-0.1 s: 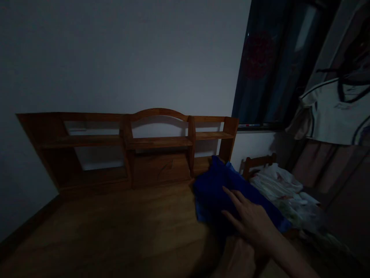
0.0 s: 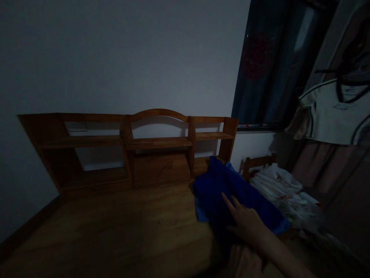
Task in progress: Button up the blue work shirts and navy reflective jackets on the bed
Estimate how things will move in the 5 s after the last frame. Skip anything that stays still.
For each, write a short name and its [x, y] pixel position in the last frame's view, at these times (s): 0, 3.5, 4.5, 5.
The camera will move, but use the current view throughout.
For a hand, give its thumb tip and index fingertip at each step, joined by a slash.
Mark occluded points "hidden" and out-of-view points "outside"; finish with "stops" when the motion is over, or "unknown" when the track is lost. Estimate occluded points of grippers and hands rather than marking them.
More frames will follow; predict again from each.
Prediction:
navy reflective jacket: hidden [153, 244] [185, 223] [172, 229]
right hand: [232, 223]/[224, 196] [222, 231]/[218, 230] [233, 195]/[239, 182] [195, 201]/[199, 193]

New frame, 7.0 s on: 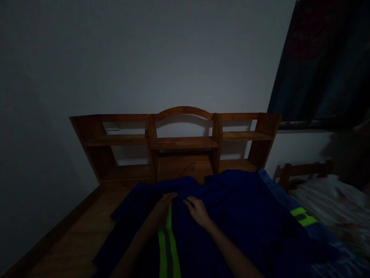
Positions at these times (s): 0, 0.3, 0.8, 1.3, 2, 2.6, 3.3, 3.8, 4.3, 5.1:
navy reflective jacket: [208, 225] [207, 225] [207, 225] [208, 225] [207, 224] [202, 226] [203, 224] [201, 226] [202, 227] [202, 230]
left hand: [165, 207]/[177, 196] [171, 203]/[176, 198] [173, 202]/[178, 197] [179, 209]/[183, 206] [178, 208]/[183, 204] [165, 195]/[167, 192] [195, 196]/[199, 194] [194, 201]/[199, 196] [195, 201]/[199, 195] [199, 205]/[202, 198]
right hand: [186, 201]/[184, 202] [185, 201]/[184, 204] [186, 201]/[185, 205] [188, 199]/[186, 203] [188, 199]/[186, 203] [199, 197]/[196, 195] [207, 197]/[204, 197] [204, 199]/[201, 197] [204, 200]/[200, 197] [207, 198]/[205, 198]

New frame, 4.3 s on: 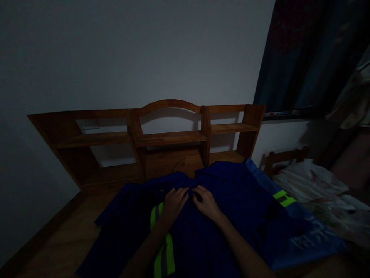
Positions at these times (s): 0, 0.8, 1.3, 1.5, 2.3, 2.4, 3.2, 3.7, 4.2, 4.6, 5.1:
navy reflective jacket: [193, 221] [194, 223] [193, 222] [193, 222] [185, 223] [186, 224] [188, 223] [187, 224] stops
left hand: [186, 196]/[189, 190] [190, 199]/[192, 192] [189, 198]/[192, 190] [189, 196]/[191, 190] [186, 195]/[192, 184] [190, 197]/[197, 187] [189, 195]/[194, 191] [195, 201]/[200, 197] [197, 203]/[200, 196] [195, 200]/[197, 194] [194, 198]/[196, 195]
right hand: [195, 195]/[190, 191] [198, 192]/[195, 192] [197, 193]/[195, 193] [196, 193]/[194, 194] [209, 191]/[203, 185] [205, 194]/[200, 189] [205, 197]/[201, 195] [208, 194]/[205, 190] [204, 195]/[202, 193] [201, 197]/[202, 193] [199, 201]/[201, 194]

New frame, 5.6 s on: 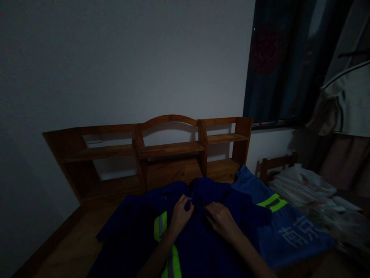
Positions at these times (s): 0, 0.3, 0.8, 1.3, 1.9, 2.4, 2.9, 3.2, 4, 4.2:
left hand: [191, 204]/[194, 201] [193, 202]/[196, 200] [192, 203]/[195, 199] [182, 199]/[185, 200] [219, 233]/[217, 222] [213, 220]/[214, 214] [211, 219]/[215, 218] [210, 219]/[214, 215] [209, 229]/[224, 224] [210, 230]/[223, 226]
right hand: [208, 216]/[203, 210] [238, 226]/[233, 220] [254, 251]/[245, 244] [258, 262]/[253, 253] [231, 218]/[233, 219] [229, 219]/[228, 214] [238, 214]/[235, 212] stops

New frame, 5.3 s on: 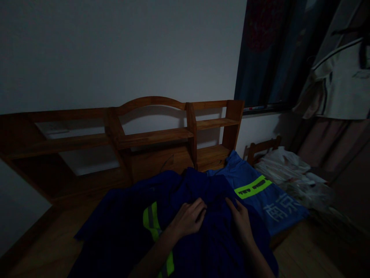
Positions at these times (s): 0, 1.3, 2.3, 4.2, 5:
right hand: [227, 199]/[226, 197] [216, 213]/[213, 207] [214, 213]/[209, 207] [239, 221]/[237, 200] [227, 201]/[230, 187]

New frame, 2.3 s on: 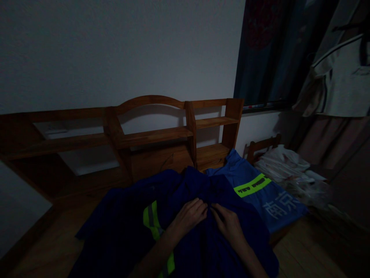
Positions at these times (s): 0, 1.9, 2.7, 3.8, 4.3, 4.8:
navy reflective jacket: [176, 224] hidden hidden [10, 256] stops
blue work shirt with white lettering: [259, 195] [259, 195] [259, 195] [248, 195] [197, 222] [154, 245]
right hand: [214, 211]/[209, 205] [238, 219]/[236, 198] [226, 200]/[229, 185] unknown

